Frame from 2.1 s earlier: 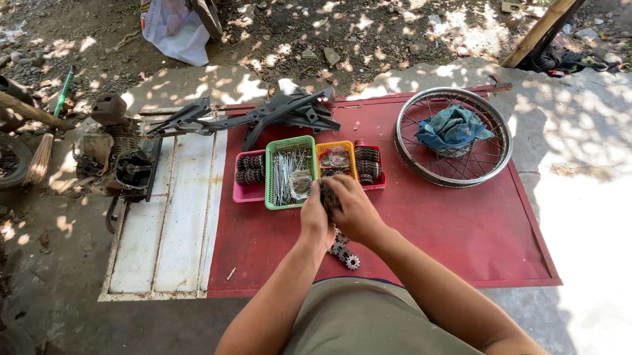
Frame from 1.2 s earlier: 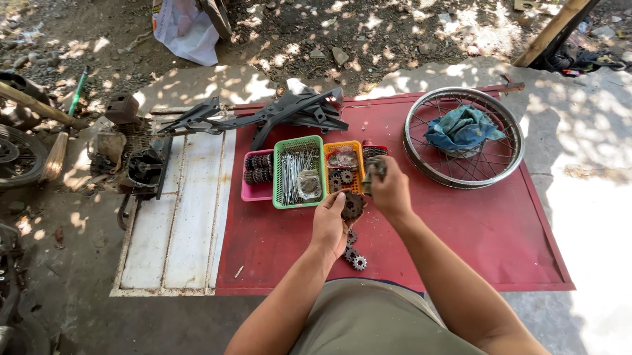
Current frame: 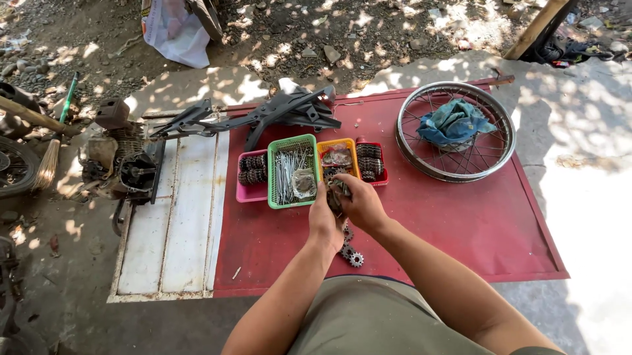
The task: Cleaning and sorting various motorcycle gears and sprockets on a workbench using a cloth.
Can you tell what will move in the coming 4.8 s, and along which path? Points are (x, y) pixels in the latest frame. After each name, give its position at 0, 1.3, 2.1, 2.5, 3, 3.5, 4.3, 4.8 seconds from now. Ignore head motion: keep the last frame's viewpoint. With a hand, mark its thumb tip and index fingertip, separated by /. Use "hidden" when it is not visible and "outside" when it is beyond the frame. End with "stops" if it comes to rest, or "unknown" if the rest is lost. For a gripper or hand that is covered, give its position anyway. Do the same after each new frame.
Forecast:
olive green rag: (339, 188) (337, 186) (334, 191) (361, 177) (339, 194) (344, 185) (338, 203) (343, 198)
left hand: (320, 181)/(336, 187) (325, 181)/(342, 184) (320, 179)/(338, 187) (331, 189)/(337, 196) (317, 181)/(353, 186) (326, 189)/(346, 190) stops
right hand: (337, 194)/(334, 177) (332, 188)/(340, 182) (331, 198)/(334, 186) (350, 170)/(351, 186) (328, 192)/(332, 189) (335, 181)/(334, 180) (342, 206)/(333, 195) (347, 199)/(338, 190)

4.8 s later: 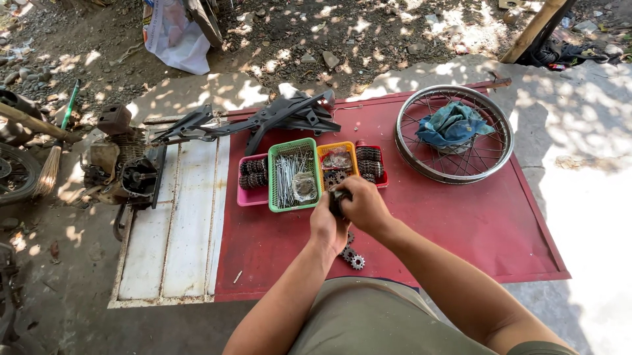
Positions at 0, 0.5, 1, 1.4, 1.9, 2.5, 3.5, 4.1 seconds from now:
left hand: (323, 193)/(339, 189) (324, 192)/(340, 189) (327, 193)/(345, 189) (329, 191)/(346, 189) (329, 191)/(346, 192) (317, 187)/(336, 185) (330, 177)/(344, 194) (329, 188)/(337, 188)
right hand: (345, 198)/(336, 190) (345, 195)/(343, 180) (345, 193)/(341, 179) (349, 192)/(347, 179) (344, 199)/(339, 188) (346, 206)/(339, 197) (337, 173)/(347, 190) (339, 199)/(335, 195)

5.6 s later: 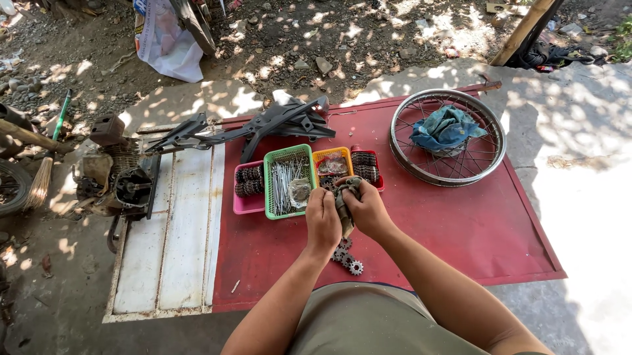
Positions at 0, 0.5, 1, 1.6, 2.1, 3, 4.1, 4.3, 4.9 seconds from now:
left hand: (327, 193)/(337, 205) (321, 188)/(336, 201) (325, 187)/(336, 205) (334, 196)/(337, 207) (319, 186)/(320, 193) (316, 189)/(332, 196) (317, 184)/(333, 191) (319, 187)/(336, 194) (321, 178)/(340, 187)
right hand: (343, 191)/(336, 184) (336, 203)/(330, 189) (339, 202)/(331, 191) (350, 187)/(345, 185) (339, 208)/(327, 193) (335, 197)/(333, 182) (333, 203)/(334, 184) (345, 201)/(337, 182) (332, 196)/(330, 178)

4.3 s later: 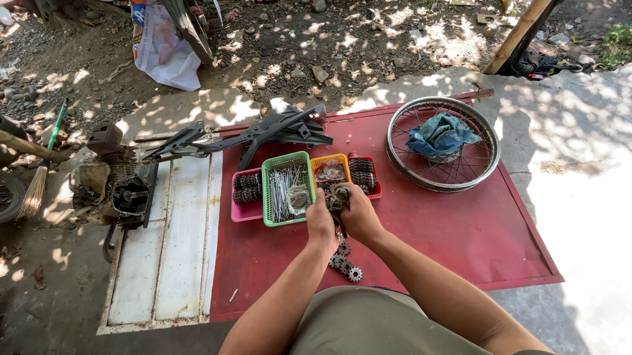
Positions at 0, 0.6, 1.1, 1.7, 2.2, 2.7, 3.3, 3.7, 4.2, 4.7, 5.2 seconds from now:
small dark metal sprocket: (333, 203) hidden hidden (335, 210) (337, 222) hidden hidden hidden hidden hidden (331, 244)
olive green rag: (341, 198) (337, 195) (332, 194) (361, 195) (346, 215) (357, 220) (362, 223) (350, 217) (326, 223) (318, 225) (348, 214)
left hand: (317, 191)/(334, 198) (319, 182)/(338, 191) (311, 178)/(334, 182) (323, 191)/(334, 192) (330, 195)/(346, 203) (339, 193)/(360, 199) (335, 202)/(358, 198) (325, 203)/(344, 197) (306, 214)/(334, 214) (295, 206)/(314, 203) (336, 234)/(338, 234)
right hand: (343, 205)/(335, 186) (330, 200)/(328, 182) (327, 198)/(323, 178) (358, 179)/(356, 186) (340, 211)/(341, 205) (362, 224)/(351, 209) (359, 231)/(355, 220) (353, 223)/(343, 212) (329, 233)/(319, 227) (311, 224)/(311, 214) (346, 205)/(344, 227)

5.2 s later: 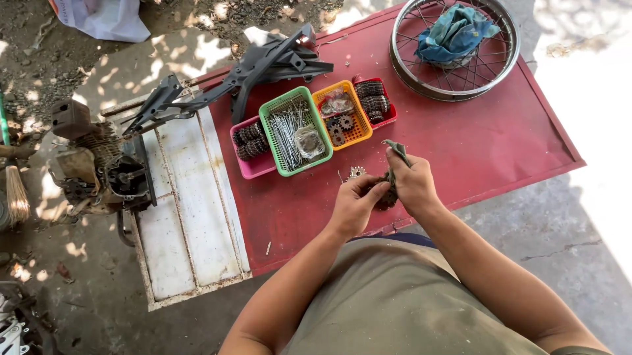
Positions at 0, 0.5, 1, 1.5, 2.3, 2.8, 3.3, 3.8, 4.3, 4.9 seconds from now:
small dark metal sprocket: (385, 197) (375, 186) (366, 176) (374, 174) (373, 181) hidden hidden hidden (386, 187) (391, 193)
olive green rag: (396, 160) (367, 193) (375, 189) (393, 183) (403, 184) (382, 187) (407, 179) (401, 194) (399, 178) (408, 187)
left hand: (389, 185)/(389, 185) (347, 158)/(370, 155) (349, 161)/(372, 155) (346, 159)/(382, 151) (354, 159)/(364, 166) (362, 165)/(370, 156) (384, 159)/(407, 162) (391, 162)/(390, 158) (369, 162)/(389, 160) (364, 156)/(388, 155)
right hand: (391, 150)/(395, 175) (371, 201)/(360, 166) (384, 200)/(364, 187) (404, 188)/(385, 178) (392, 184)/(379, 166) (386, 194)/(369, 169) (411, 181)/(401, 158) (401, 187)/(390, 178) (390, 184)/(380, 168) (399, 194)/(395, 181)

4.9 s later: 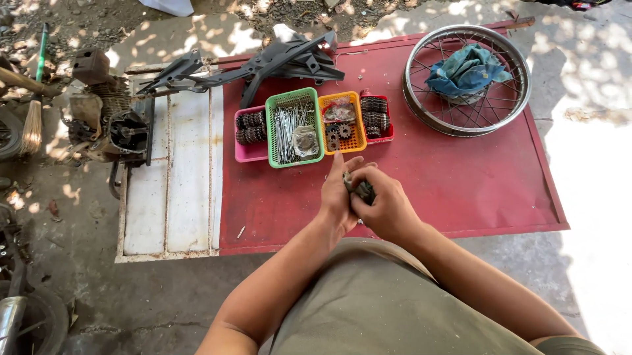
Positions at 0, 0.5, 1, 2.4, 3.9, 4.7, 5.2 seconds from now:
small dark metal sprocket: (351, 195) (354, 201) hidden hidden hidden (365, 168) (367, 120)
olive green rag: (362, 189) (370, 195) (357, 200) (345, 191) (348, 181) (381, 174) (376, 127)
left hand: (334, 152)/(360, 159) (331, 171)/(366, 181) (339, 166)/(368, 180) (331, 146)/(375, 158) (324, 137)/(363, 145) (371, 172)/(367, 166) (366, 122)/(365, 118)
right hand: (352, 193)/(351, 180) (365, 203)/(360, 191) (359, 209)/(354, 194) (348, 201)/(343, 187) (343, 185)/(342, 176) (376, 170)/(374, 167) (374, 123)/(373, 118)

